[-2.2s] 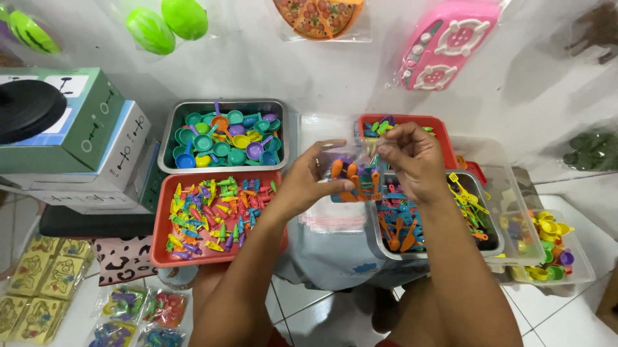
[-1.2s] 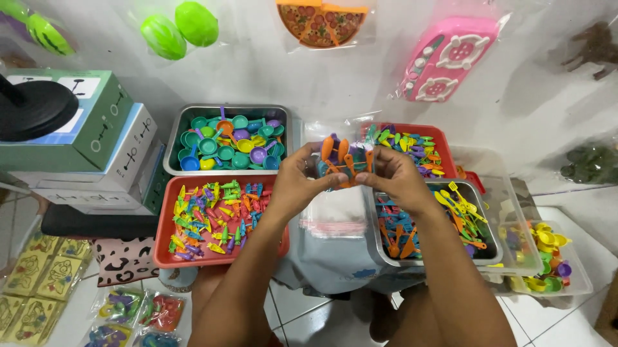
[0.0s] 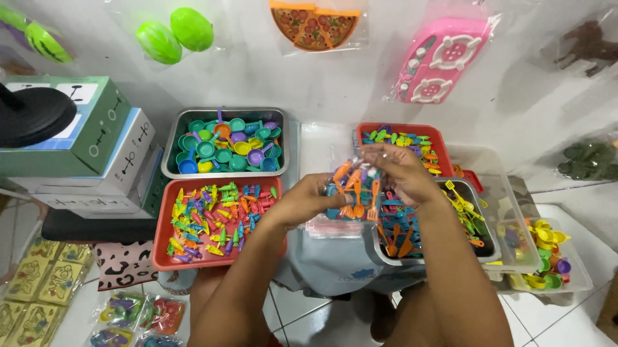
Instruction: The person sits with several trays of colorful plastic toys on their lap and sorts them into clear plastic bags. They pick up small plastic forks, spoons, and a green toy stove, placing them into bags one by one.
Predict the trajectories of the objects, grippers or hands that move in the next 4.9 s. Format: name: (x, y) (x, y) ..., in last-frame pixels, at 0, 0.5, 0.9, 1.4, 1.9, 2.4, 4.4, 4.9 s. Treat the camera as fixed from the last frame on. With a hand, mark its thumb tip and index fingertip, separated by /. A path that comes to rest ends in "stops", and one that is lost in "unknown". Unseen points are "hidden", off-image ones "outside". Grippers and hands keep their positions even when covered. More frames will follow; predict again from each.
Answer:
clear bag filled with toy utensils: (353, 189) (346, 175) (343, 171) (341, 169) (341, 162) (221, 171) (127, 330) (121, 330)
left hand: (349, 201)/(350, 192) (342, 169)/(338, 176) (339, 171)/(335, 171) (337, 169)/(333, 172) (337, 168)/(323, 161) (207, 197)/(205, 179) (123, 335)/outside (28, 332)/(9, 331)
right hand: (371, 158)/(363, 152) (355, 170)/(364, 174) (348, 162)/(356, 174) (341, 168)/(354, 176) (360, 163)/(359, 157) (365, 182)/(362, 162) unknown

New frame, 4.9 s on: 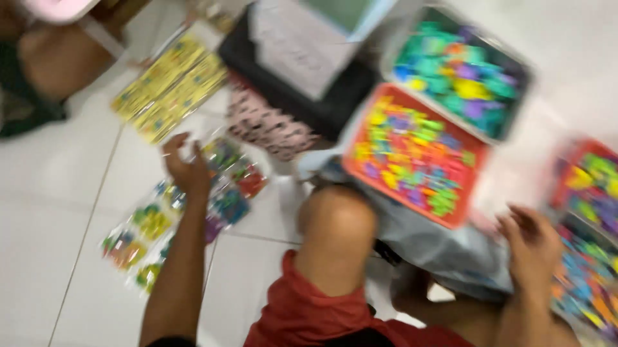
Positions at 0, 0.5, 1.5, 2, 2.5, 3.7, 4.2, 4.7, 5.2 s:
clear bag filled with toy utensils: (228, 181) (251, 191) stops
clear plastic bag: hidden (566, 230) (539, 219) outside outside (603, 198) (616, 149) (601, 155) (601, 182)
green toy stove: hidden hidden hidden hidden hidden hidden outside (595, 323) outside
left hand: (197, 146)/(188, 136) (571, 204)/(617, 188) (538, 206)/(583, 213) outside outside outside (611, 160)/(608, 160) (593, 175)/(584, 175) outside
right hand: (506, 222)/(515, 208) (571, 235)/(617, 212) (536, 236)/(535, 230) outside outside (575, 253)/(586, 220) outside (587, 338)/(598, 332) outside

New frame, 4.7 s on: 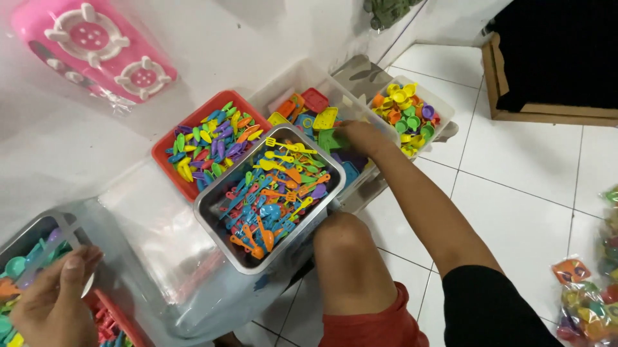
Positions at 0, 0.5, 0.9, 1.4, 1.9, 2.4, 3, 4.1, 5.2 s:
clear plastic bag: (66, 236) (73, 262) (84, 289) (94, 317) (122, 303) (127, 302) (132, 298) (136, 294) (140, 294)
green toy stove: (330, 140) (291, 115) (108, 203) (90, 222) (60, 271) (70, 267) (75, 258) (101, 255) (123, 255)
left hand: (73, 261)/(82, 257) (69, 261)/(74, 251) (59, 284)/(56, 274) (73, 303)/(68, 290) (115, 289)/(108, 272) (110, 280)/(109, 264) (113, 274)/(114, 256) (115, 275)/(104, 258) (114, 277)/(104, 253)
right hand: (341, 152)/(339, 138) (299, 110)/(299, 110) (128, 210)/(107, 185) (123, 232)/(98, 215) (64, 280)/(78, 262) (73, 272)/(96, 260) (81, 256)/(101, 255) (98, 256)/(123, 253) (116, 252)/(141, 251)

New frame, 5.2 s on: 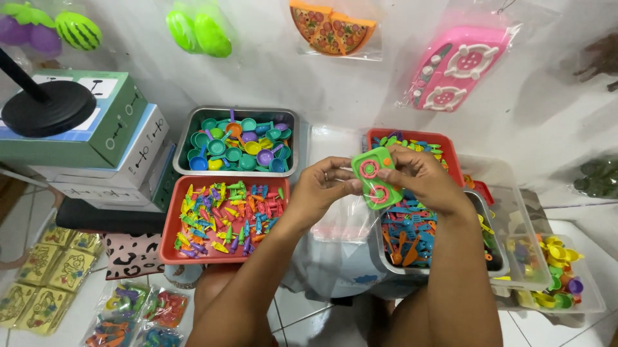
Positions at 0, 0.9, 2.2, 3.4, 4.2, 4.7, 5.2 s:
clear plastic bag: (351, 207) (351, 207) (339, 188) (344, 198) (342, 206) (341, 206) (342, 211)
green toy stove: (377, 178) (371, 180) (399, 148) (377, 149) (363, 160) stops
left hand: (359, 185)/(354, 166) (356, 186)/(358, 166) (337, 165)/(339, 152) (351, 178)/(346, 156) (343, 165)/(338, 152) stops
right hand: (380, 174)/(388, 186) (375, 176)/(383, 179) (401, 159)/(414, 141) (375, 163)/(385, 138) (369, 167)/(368, 139) (373, 167)/(371, 141) (375, 166)/(372, 140)

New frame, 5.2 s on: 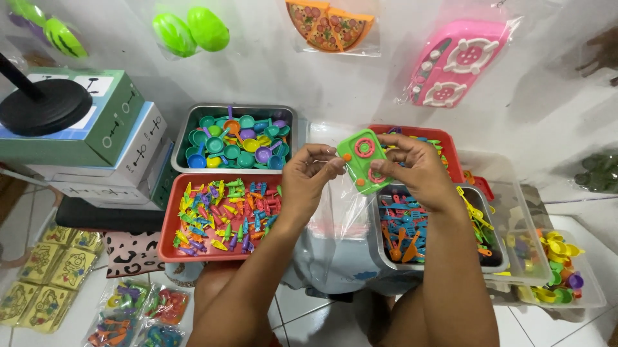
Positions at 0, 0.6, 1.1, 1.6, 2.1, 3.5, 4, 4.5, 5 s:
clear plastic bag: (342, 210) (344, 211) (344, 207) (344, 202) (343, 202) (348, 167) (356, 159) (354, 131) (351, 142)
green toy stove: (365, 161) (364, 163) (362, 169) (361, 163) (364, 173) (348, 181) (357, 179) (358, 162) (355, 178)
left hand: (343, 161)/(334, 151) (342, 168)/(330, 143) (346, 172)/(334, 148) (341, 169)/(334, 143) (347, 177)/(342, 148) (336, 161)/(335, 152) (351, 187)/(348, 151) (338, 155)/(343, 140) (340, 163)/(343, 154)
right hand: (375, 164)/(372, 138) (374, 167)/(372, 137) (370, 175)/(366, 142) (368, 167)/(367, 138) (367, 177)/(366, 152) (375, 159)/(377, 152) (378, 171)/(377, 160) (373, 169)/(376, 141) (380, 162)/(380, 152)

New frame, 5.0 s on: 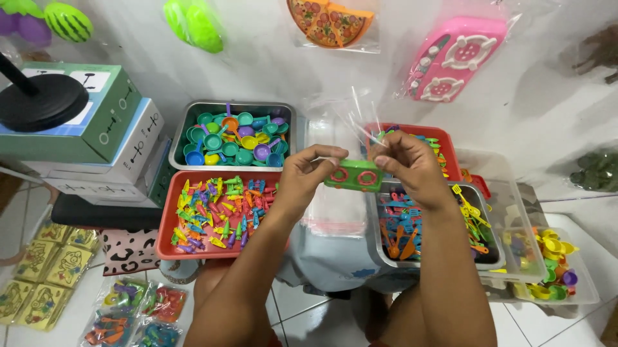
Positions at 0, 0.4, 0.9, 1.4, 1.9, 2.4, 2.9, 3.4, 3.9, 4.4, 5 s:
clear plastic bag: (350, 140) (348, 142) (356, 141) (353, 123) (351, 138) (359, 147) (355, 159) (346, 170) (340, 174) stops
green toy stove: (353, 175) (347, 175) (358, 174) (347, 166) (336, 193) (351, 189) (352, 189) (343, 199) (338, 201) stops
left hand: (338, 160)/(342, 152) (335, 157)/(339, 146) (341, 161)/(344, 153) (337, 157)/(337, 144) (336, 157)/(340, 150) (348, 181)/(352, 169) (348, 177)/(349, 153) (338, 147)/(344, 138) (339, 148)/(338, 133) (346, 151)/(352, 145) (347, 152)/(353, 146)
right hand: (378, 159)/(379, 150) (362, 173)/(362, 163) (371, 158)/(369, 151) (367, 163)/(365, 150) (354, 179)/(353, 164) (378, 152)/(376, 145) (366, 165)/(365, 146) (356, 203)/(349, 176) (419, 185)/(420, 176) (394, 200)/(405, 197) (398, 201)/(403, 202)

